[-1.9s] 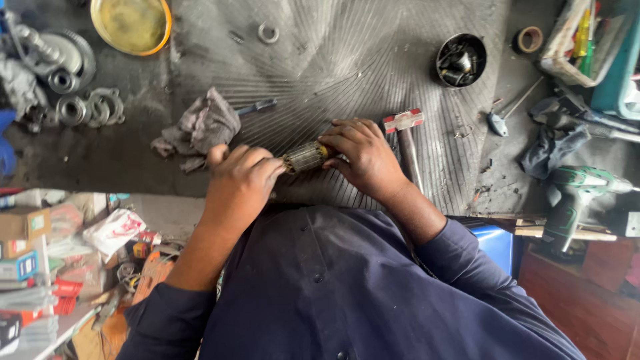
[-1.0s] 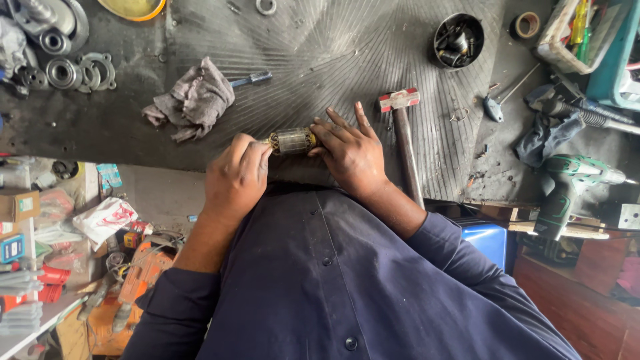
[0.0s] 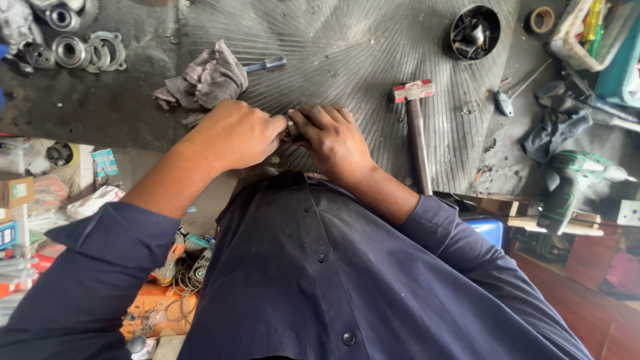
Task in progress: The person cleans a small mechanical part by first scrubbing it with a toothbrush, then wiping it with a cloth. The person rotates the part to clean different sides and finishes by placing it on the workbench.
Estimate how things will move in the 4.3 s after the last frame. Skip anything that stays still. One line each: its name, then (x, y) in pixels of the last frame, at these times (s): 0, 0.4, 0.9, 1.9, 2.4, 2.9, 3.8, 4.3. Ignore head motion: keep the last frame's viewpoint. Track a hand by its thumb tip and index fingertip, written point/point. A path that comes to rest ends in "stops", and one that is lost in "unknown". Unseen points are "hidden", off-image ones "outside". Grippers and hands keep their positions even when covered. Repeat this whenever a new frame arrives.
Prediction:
metal motor armature: (296, 127) (305, 113) (214, 95) outside outside outside hidden hidden
grey cloth rag: (207, 80) (207, 80) (207, 80) (207, 80) (219, 82) (215, 63) (225, 86) (259, 96)
red-headed hammer: (416, 127) (416, 127) (416, 127) (416, 127) (416, 127) (414, 126) (497, 131) (510, 123)
left hand: (279, 136)/(272, 131) (181, 185)/(185, 152) (200, 155)/(205, 98) outside (192, 131)/(195, 110) (199, 72)/(189, 62) (227, 101)/(236, 87) (252, 111)/(271, 98)
right hand: (298, 145)/(290, 111) (302, 135)/(302, 90) (203, 101)/(209, 59) (279, 150)/(283, 129) (260, 157)/(260, 140) (379, 137)/(399, 114) (475, 140)/(487, 119) (399, 130)/(401, 115)

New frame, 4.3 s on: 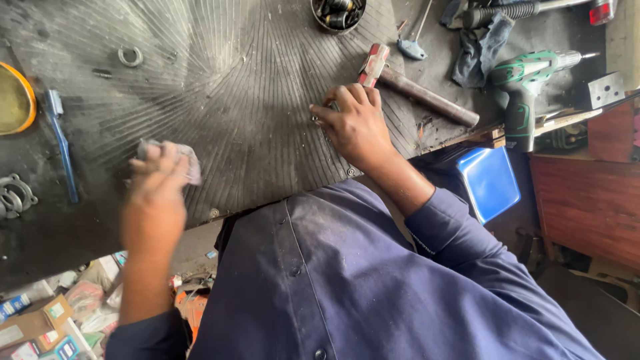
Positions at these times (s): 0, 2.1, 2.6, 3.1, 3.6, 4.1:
grey cloth rag: (172, 162) (181, 170) (180, 170) (180, 169) (169, 178) (169, 178)
small black and yellow component: hidden (334, 8) (336, 9) (338, 10) (271, 108) (213, 174)
left hand: (170, 181)/(181, 160) (210, 191)/(203, 172) (211, 191)/(203, 170) (211, 189)/(203, 170) (231, 189)/(216, 157) (210, 179)/(218, 165)
right hand: (318, 127)/(313, 113) (343, 12)/(330, 4) unknown

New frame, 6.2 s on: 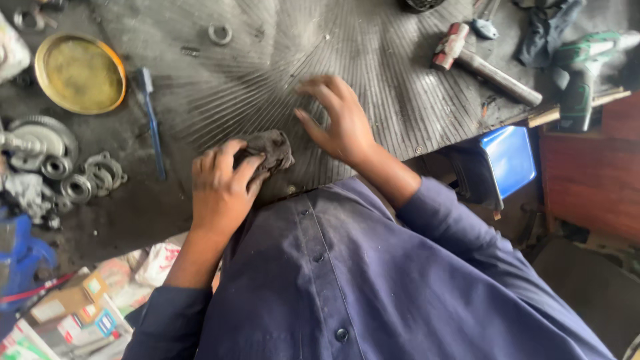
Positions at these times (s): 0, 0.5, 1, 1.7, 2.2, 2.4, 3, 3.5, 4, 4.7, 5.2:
grey cloth rag: (264, 151) (252, 158) (252, 158) (252, 158) (252, 158) (252, 158) (255, 150) (193, 132) stops
blue toothbrush: (153, 124) (153, 124) (130, 121) (111, 99) (115, 96) (103, 94) (218, 147) (171, 147) (278, 151) (267, 157) (271, 143)
left hand: (264, 175)/(257, 159) (218, 169)/(201, 157) (123, 131)/(108, 127) (110, 106)/(108, 89) (115, 110)/(113, 95) (105, 114)/(101, 97) (255, 171)/(232, 174) (211, 164)/(203, 162) (273, 165)/(268, 160) (270, 178)/(273, 147) (265, 182)/(270, 147)

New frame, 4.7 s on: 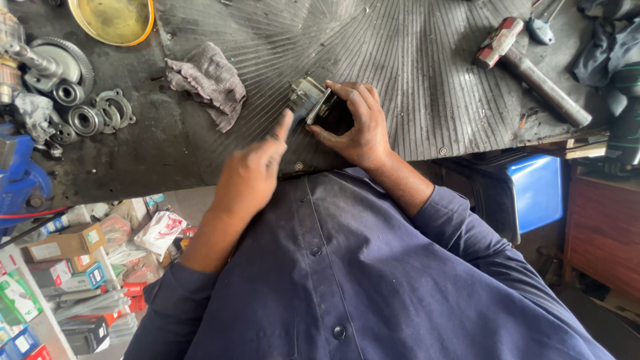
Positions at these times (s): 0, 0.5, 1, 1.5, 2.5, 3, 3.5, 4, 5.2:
blue toothbrush: (280, 126) (287, 113) (299, 120) (300, 121) (291, 106) (301, 96) (301, 98) (101, 19) (161, 45)
left hand: (279, 149)/(287, 116) (273, 153)/(284, 114) (276, 156)/(290, 121) (276, 157)/(286, 120) (283, 148)/(290, 103) (290, 141)/(296, 95) (291, 137)/(296, 96) (122, 50)/(112, 16) (175, 74)/(157, 30)

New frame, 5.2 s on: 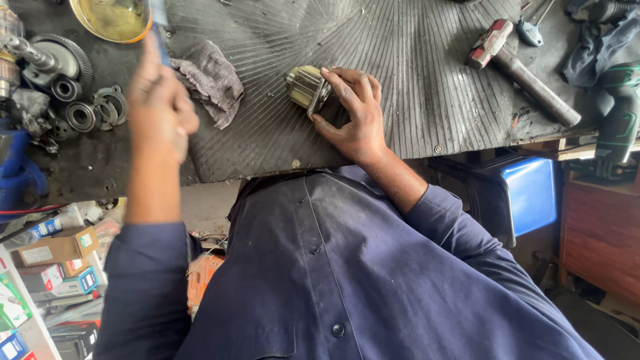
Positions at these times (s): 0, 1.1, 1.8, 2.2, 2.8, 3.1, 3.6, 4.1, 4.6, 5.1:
blue toothbrush: (160, 42) (298, 92) (318, 117) (297, 111) (304, 121) (299, 116) (300, 113) (293, 108) (292, 109) (306, 102)
cream ribbed part with square metal plate: (309, 88) (314, 85) (323, 99) (320, 99) (319, 99) (319, 99) (319, 99) (319, 100) (317, 96) (316, 95)
left hand: (173, 71)/(157, 27) (278, 129)/(290, 86) (286, 149)/(306, 115) (280, 155)/(294, 115) (279, 158)/(293, 118) (286, 155)/(295, 122) (289, 152)/(296, 122) (282, 152)/(290, 116) (275, 152)/(292, 111) (282, 146)/(300, 103)
right hand: (317, 119)/(326, 71) (316, 121)/(322, 78) (314, 126)/(338, 79) (309, 128)/(332, 83) (309, 127)/(332, 83) (310, 128)/(333, 83) (310, 128)/(333, 83) (310, 129)/(336, 82) (313, 124)/(328, 79) (312, 125)/(336, 60)

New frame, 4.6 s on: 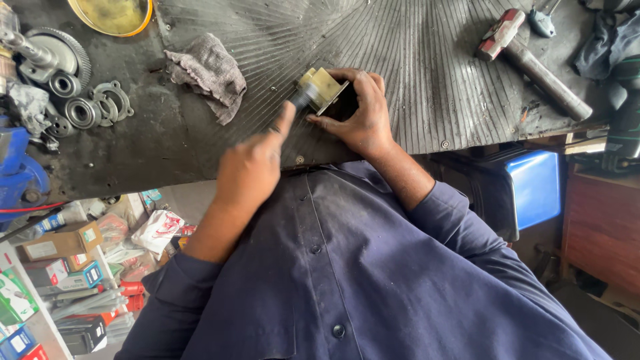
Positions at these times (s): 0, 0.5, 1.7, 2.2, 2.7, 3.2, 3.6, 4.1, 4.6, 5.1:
blue toothbrush: (296, 104) (310, 97) (315, 110) (306, 105) (313, 96) (311, 87) (244, 89) (123, 21) (140, 5) hidden
cream ribbed part with square metal plate: (321, 90) (321, 89) (320, 89) (321, 89) (322, 88) (322, 85) (319, 88) (317, 101) stops
left hand: (279, 148)/(296, 106) (286, 142)/(304, 98) (286, 146)/(305, 102) (282, 143)/(298, 106) (285, 136)/(306, 95) (284, 131)/(307, 91) (241, 128)/(236, 92) (139, 45)/outside (157, 63)/outside (125, 55)/(102, 6)
right hand: (316, 119)/(333, 72) (316, 120)/(341, 53) (314, 121)/(345, 52) (314, 120)/(347, 54) (316, 121)/(345, 54) (315, 119)/(345, 54) (310, 133)/(320, 84) (312, 129)/(330, 77) (304, 126)/(330, 82) (311, 126)/(325, 71)

